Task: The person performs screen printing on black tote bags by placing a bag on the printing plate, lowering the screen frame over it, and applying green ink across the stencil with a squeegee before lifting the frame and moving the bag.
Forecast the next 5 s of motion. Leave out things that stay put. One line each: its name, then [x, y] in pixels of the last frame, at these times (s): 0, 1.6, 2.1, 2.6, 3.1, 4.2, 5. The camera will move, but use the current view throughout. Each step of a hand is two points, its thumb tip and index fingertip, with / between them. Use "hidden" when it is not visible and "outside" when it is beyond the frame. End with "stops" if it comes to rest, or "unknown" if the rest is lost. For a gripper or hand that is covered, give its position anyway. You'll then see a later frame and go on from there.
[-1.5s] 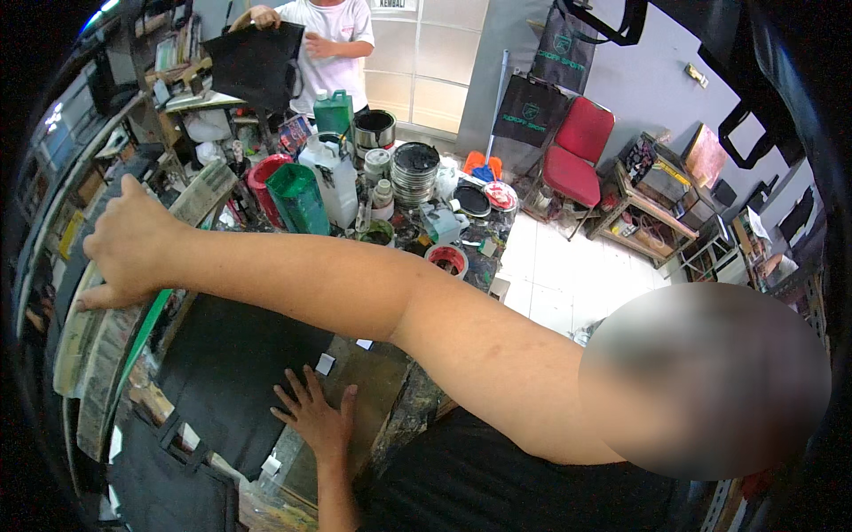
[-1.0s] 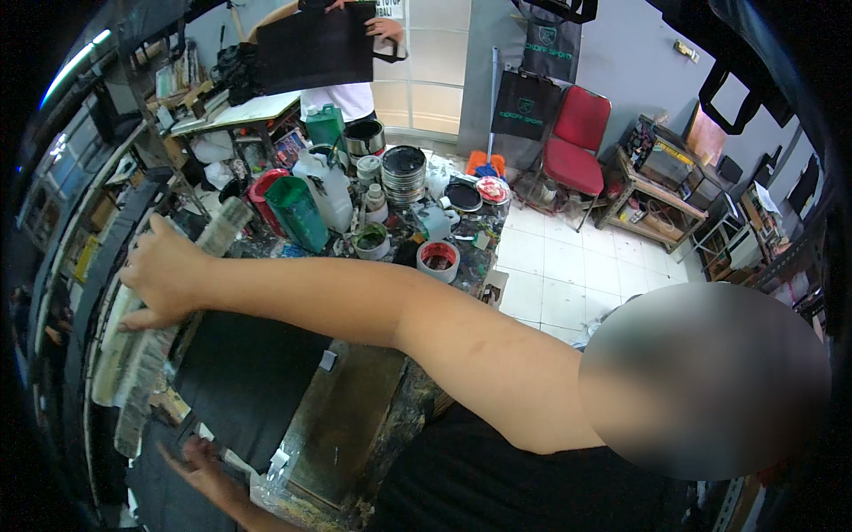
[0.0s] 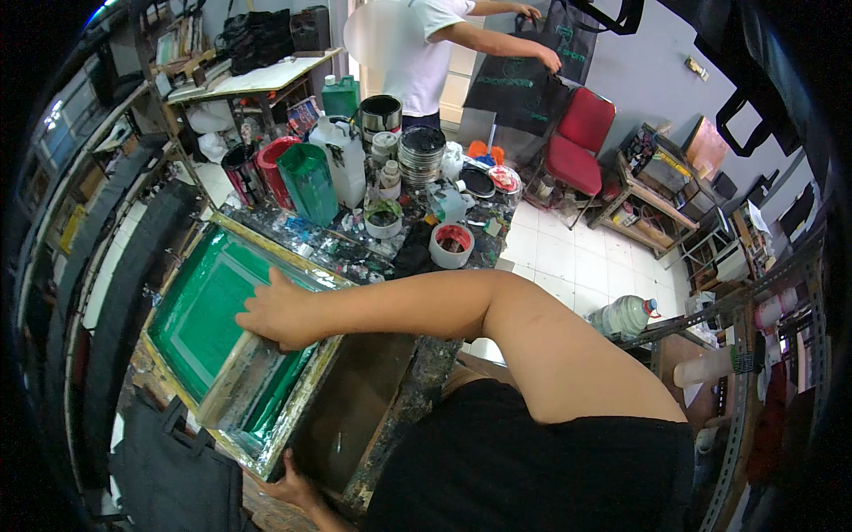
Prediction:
wooden screen frame with green mesh: [242, 339] [250, 336] [250, 336] [250, 336] [250, 336] [237, 328] [152, 289]
wooden squeegee: [242, 372] [185, 283] [184, 285] [221, 328] [292, 386] [269, 380] [96, 286]
left hand: [282, 449]/[242, 458] [220, 388]/[171, 377] [185, 294]/[165, 310] [226, 338]/[203, 356] [297, 393]/[271, 415] [274, 460]/[228, 468] [262, 438]/[241, 446]
right hand: [284, 345]/[255, 324] [198, 259]/[187, 256] [205, 265]/[189, 261] [250, 302]/[229, 296] [310, 349]/[301, 348] [277, 391]/[274, 344] [87, 255]/[136, 209]

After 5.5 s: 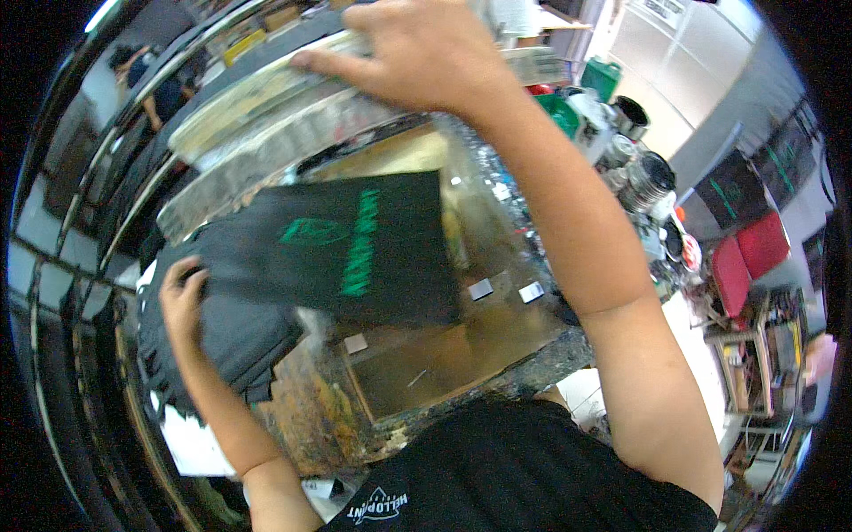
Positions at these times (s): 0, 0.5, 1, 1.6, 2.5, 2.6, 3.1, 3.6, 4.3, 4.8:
wooden screen frame with green mesh: [346, 130] [332, 127] [325, 133] [334, 133] [348, 139] [352, 136] [346, 138] [399, 223] [387, 234] [400, 242]
wooden squeegee: [293, 90] [285, 103] [288, 98] [289, 91] [288, 107] [288, 103] [286, 100] [374, 251] [390, 274] [349, 163]
black tote bag: [339, 249] [199, 284] [739, 251] stops
black tote bag: [220, 339] hidden hidden [205, 321] [390, 229] [397, 234] [400, 242] hidden hidden hidden
left hand: [201, 274]/[197, 261] [135, 295]/[125, 294] [379, 363]/[371, 361] [251, 357]/[242, 334] [490, 292]/[463, 242] [502, 298]/[474, 246] [501, 297]/[464, 246] [324, 326]/[294, 305] [377, 363]/[319, 338] [384, 376]/[322, 349]
right hand: [297, 58]/[380, 59] [295, 85]/[364, 49] [304, 57]/[387, 41] [329, 59]/[363, 30] [294, 65]/[370, 47] [294, 63]/[365, 51] [282, 63]/[353, 52] [422, 241]/[423, 198] [445, 271]/[426, 237] [383, 160]/[369, 134]

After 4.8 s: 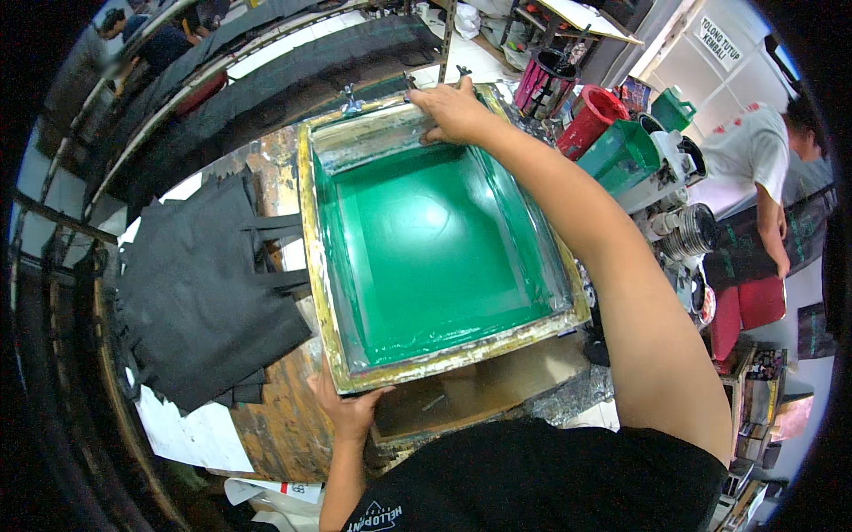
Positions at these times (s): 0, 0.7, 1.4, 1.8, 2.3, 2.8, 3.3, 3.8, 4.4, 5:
wooden screen frame with green mesh: [433, 239] [444, 241] [444, 241] [444, 241] [444, 241] [443, 242] [452, 231] [417, 108] [415, 111] [405, 108]
wooden squeegee: [386, 136] [380, 117] [403, 171] [437, 283] [439, 327] [449, 334] [433, 274] [365, 51] [383, 40] [340, 43]
black tote bag: hidden hidden hidden hidden hidden hidden [443, 368] [440, 234] [441, 222] [243, 246]
left hand: [394, 388]/[327, 351] [377, 192]/[331, 143] [407, 180]/[361, 180] [441, 294]/[393, 294] [432, 368]/[384, 340] [367, 381]/[328, 350] [310, 335]/[246, 308] [341, 327]/[286, 312] [323, 294]/[304, 272] [114, 271]/[103, 260]
right hand: [427, 140]/[417, 107] [427, 114]/[414, 99] [445, 176]/[436, 150] [485, 274]/[474, 257] [487, 330]/[488, 304] [469, 357]/[491, 314] [470, 293]/[529, 235] outside/[519, 32] outside/[526, 23] outside/[516, 14]

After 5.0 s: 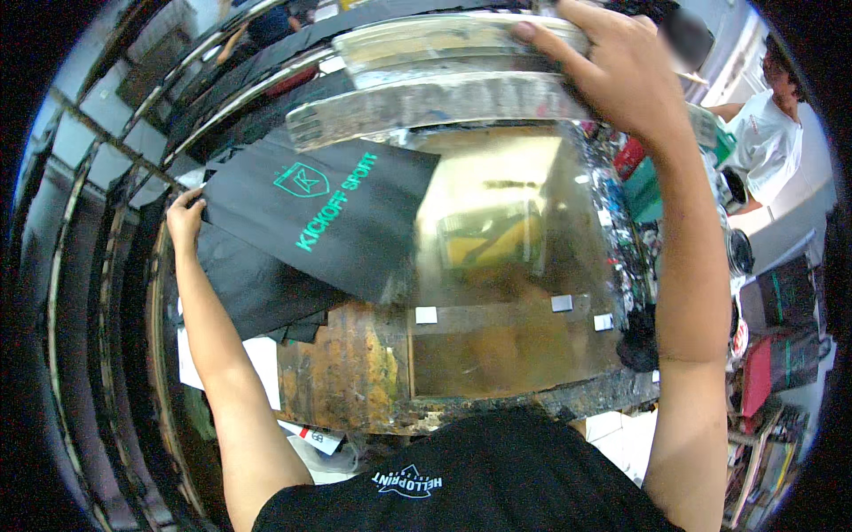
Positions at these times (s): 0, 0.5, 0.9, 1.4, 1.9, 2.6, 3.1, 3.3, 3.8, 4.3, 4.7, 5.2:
wooden screen frame with green mesh: [493, 106] [469, 100] [474, 104] [465, 120] [508, 129] [524, 127] [494, 206] [496, 218] [496, 220] [501, 233] [499, 228] [508, 223]
wooden squeegee: [459, 51] [474, 40] [480, 47] [472, 62] [476, 71] [468, 66] [488, 209] [492, 258] [492, 273] [480, 154] [470, 123] [461, 126]
black tote bag: [326, 213] [771, 363] stops
black tote bag: [253, 286] [253, 286] [253, 286] [268, 266] [467, 232] [511, 230] [499, 297] stops
left hand: [200, 203]/[191, 191] [337, 295]/[320, 272] [332, 295]/[324, 270] [328, 293]/[332, 269] [530, 313]/[523, 264] [573, 334]/[563, 272] [424, 278]/[384, 236] [439, 326]/[395, 287] [443, 339]/[390, 294] [441, 354]/[387, 309] [433, 351]/[381, 307] [460, 149]/[429, 114]
right hand: [515, 25]/[568, 45] [541, 35]/[574, 31] [542, 43]/[585, 45] [533, 61]/[581, 63] [512, 46]/[576, 68] [504, 37]/[558, 50] [539, 218]/[566, 181] [550, 260]/[546, 225] [542, 287]/[544, 246] [518, 166]/[512, 132] [503, 132]/[496, 100] [508, 125]/[497, 110]

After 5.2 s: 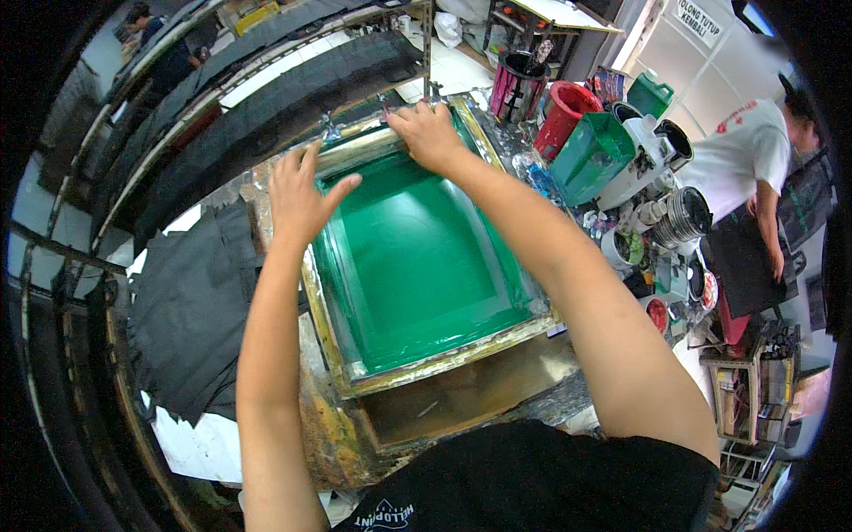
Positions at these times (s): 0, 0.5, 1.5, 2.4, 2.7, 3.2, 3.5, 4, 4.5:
wooden screen frame with green mesh: [415, 253] [415, 253] [415, 253] [424, 254] [431, 256] [392, 193] [372, 135] [382, 127] [381, 149]
wooden squeegee: [359, 146] [385, 150] [440, 334] [442, 346] [427, 333] [330, 163] [286, 101] [338, 82] [329, 85]
black tote bag: [428, 355] [428, 355] [428, 355] [428, 355] [428, 355] [428, 355] [435, 244] [431, 239] [244, 292]
left hand: [359, 180]/[317, 147] [367, 166]/[332, 163] [421, 355]/[382, 357] [373, 388]/[319, 362] [364, 377]/[304, 347] [326, 318]/[251, 290] [357, 344]/[310, 320] [295, 297]/[288, 270] [127, 300]/[123, 288]
right hand: [411, 132]/[396, 119] [435, 147]/[424, 128] [509, 323]/[496, 302] [497, 343]/[493, 315] [484, 331]/[500, 289] [404, 106]/[491, 78] [366, 14]/[456, 8] [399, 15]/outside [411, 46]/[480, 19]

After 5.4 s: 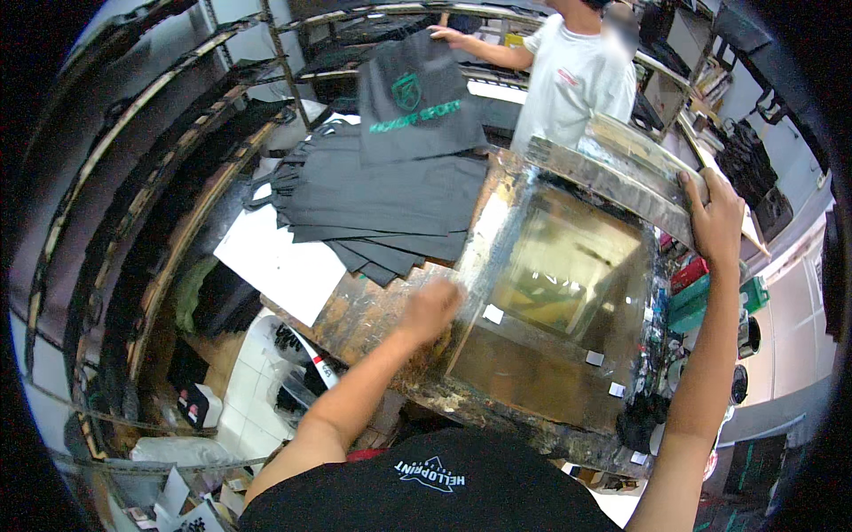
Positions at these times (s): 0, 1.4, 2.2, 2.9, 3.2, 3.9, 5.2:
wooden squeegee: [646, 153] [632, 161] [637, 164] [631, 155] [634, 147] [644, 155] [633, 134]
black tote bag: [379, 193] [396, 194] [406, 194] [404, 186] [408, 177] [570, 279] [532, 238]
left hand: [461, 298]/[457, 288] [403, 232]/[401, 229] [397, 225]/[393, 219] [388, 229]/[391, 217] [367, 208]/[381, 189] [535, 323]/[549, 308] [452, 268]/[465, 258]
right hand: [684, 178]/[703, 178] [672, 177]/[690, 184] [668, 172]/[686, 174] [666, 164]/[686, 165] [669, 156]/[688, 159] [680, 154]/[686, 168] [632, 131]/[646, 129]

